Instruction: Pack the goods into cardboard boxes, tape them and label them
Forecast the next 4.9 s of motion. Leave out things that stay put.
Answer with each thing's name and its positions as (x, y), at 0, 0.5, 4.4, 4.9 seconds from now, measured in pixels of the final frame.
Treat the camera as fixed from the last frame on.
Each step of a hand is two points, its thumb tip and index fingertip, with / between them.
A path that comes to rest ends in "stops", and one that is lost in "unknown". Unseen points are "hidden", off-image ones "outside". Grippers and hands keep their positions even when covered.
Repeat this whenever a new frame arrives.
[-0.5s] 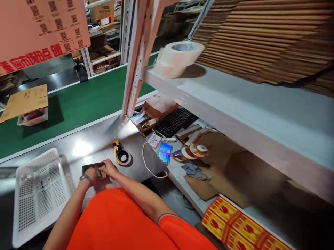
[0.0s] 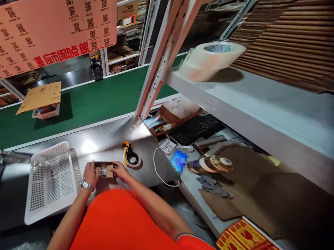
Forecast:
small brown cardboard box: (104, 170) hidden (110, 175) (105, 172)
yellow tape dispenser: (131, 156) (131, 156) (126, 181) (131, 181)

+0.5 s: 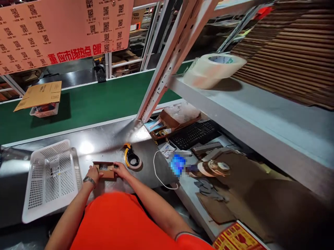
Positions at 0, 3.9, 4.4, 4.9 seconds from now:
small brown cardboard box: hidden (110, 175) (105, 172) (123, 175)
yellow tape dispenser: (132, 158) (127, 182) (131, 182) (140, 178)

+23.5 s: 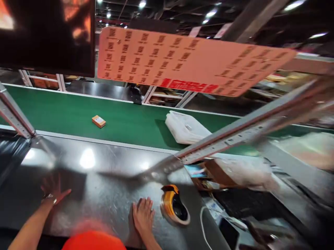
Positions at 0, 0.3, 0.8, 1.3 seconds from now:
right hand: (135, 202)/(142, 197) (115, 186)/(120, 179) (113, 185)/(118, 177) unknown

